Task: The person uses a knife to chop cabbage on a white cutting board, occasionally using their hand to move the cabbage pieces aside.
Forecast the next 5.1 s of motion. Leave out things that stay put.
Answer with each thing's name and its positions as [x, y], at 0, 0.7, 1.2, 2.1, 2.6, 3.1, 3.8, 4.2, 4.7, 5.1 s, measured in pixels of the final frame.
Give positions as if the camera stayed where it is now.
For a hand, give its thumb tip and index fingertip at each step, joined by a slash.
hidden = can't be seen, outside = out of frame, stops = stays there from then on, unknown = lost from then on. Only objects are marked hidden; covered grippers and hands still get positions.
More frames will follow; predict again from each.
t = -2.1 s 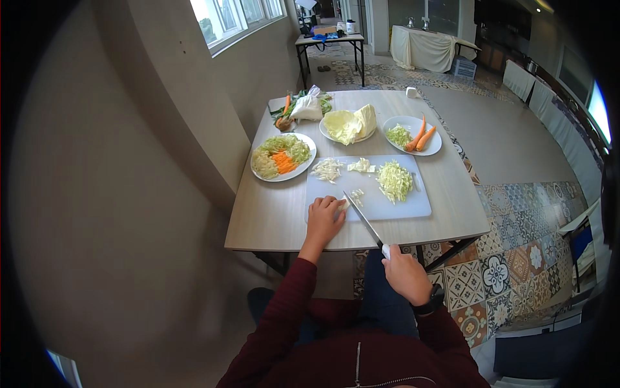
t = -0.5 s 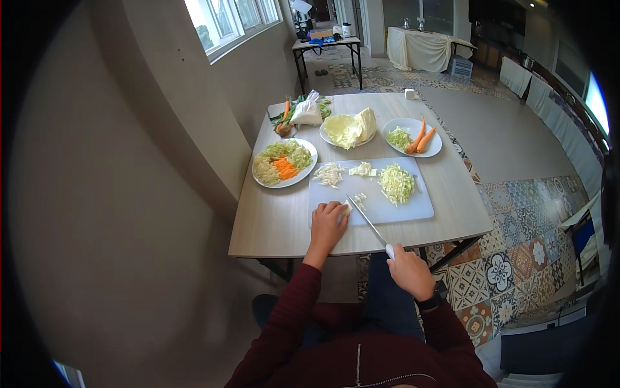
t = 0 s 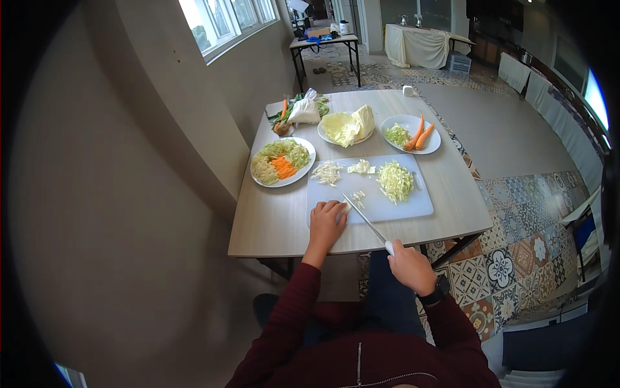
right hand: [389, 258]/[397, 253] [384, 261]/[393, 255] [382, 264]/[391, 258] [377, 262]/[387, 257] [378, 264]/[387, 260] [386, 266]/[392, 265] [383, 261]/[393, 258] [379, 263]/[389, 259] [378, 265]/[387, 262] [383, 266]/[389, 264]

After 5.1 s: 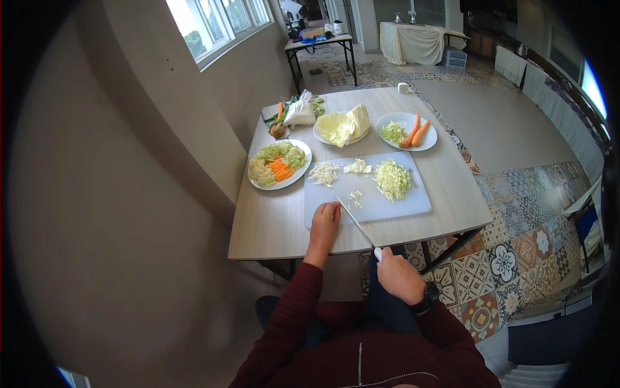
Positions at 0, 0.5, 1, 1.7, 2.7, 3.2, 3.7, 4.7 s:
right hand: [382, 264]/[388, 263] [389, 267]/[398, 263] [389, 265]/[399, 261] [384, 266]/[394, 263] [394, 263]/[397, 252] [394, 265]/[390, 241] [391, 268]/[386, 243] [390, 271]/[386, 250]

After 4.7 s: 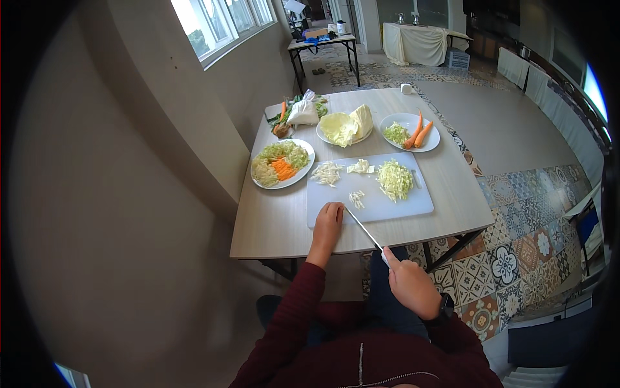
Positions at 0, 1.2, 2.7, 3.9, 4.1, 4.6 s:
white-handled kitchen knife: [371, 238] [377, 235] [365, 224] [371, 227] [372, 227] [378, 225]
right hand: [392, 272]/[388, 250] [398, 268]/[396, 246] [384, 252]/[381, 232] [390, 260]/[387, 237] [391, 262]/[390, 238] [396, 259]/[394, 234]

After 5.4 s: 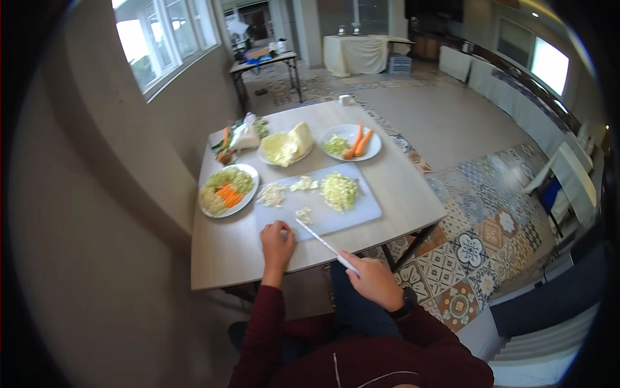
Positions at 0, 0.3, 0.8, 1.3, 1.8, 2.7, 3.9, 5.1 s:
right hand: [348, 272]/[342, 250] [345, 275]/[338, 251] [354, 271]/[349, 250] [354, 275]/[349, 255] [352, 275]/[348, 252] [352, 285]/[347, 262] [344, 270]/[339, 249] [344, 276]/[340, 255]

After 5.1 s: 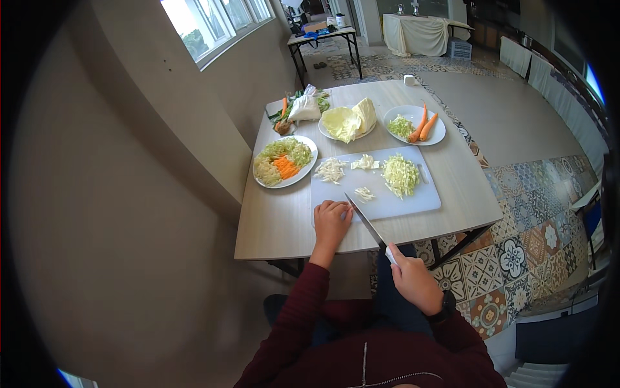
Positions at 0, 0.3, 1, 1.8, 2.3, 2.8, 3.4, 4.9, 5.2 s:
white-handled kitchen knife: [374, 233] [369, 226] [384, 229] [385, 229] [427, 232] [437, 182] [439, 174] stops
small bunch of cabbage strips: [364, 194] [364, 194] [364, 194] [364, 194] [363, 196] [360, 196] [334, 168] hidden hidden
left hand: [351, 209]/[348, 208] [351, 210]/[349, 210] [350, 209]/[347, 208] [354, 199]/[353, 197] [355, 203]/[366, 190] [357, 203]/[364, 194] [332, 178]/[335, 167] [344, 183]/[343, 183] [361, 169]/[357, 159]
right hand: [392, 266]/[392, 243] [386, 259]/[385, 237] [408, 256]/[406, 237] [418, 256]/[410, 237] [447, 269]/[451, 250] [460, 217]/[462, 202] [458, 208]/[464, 198] [457, 208]/[466, 203] [457, 209]/[466, 204]

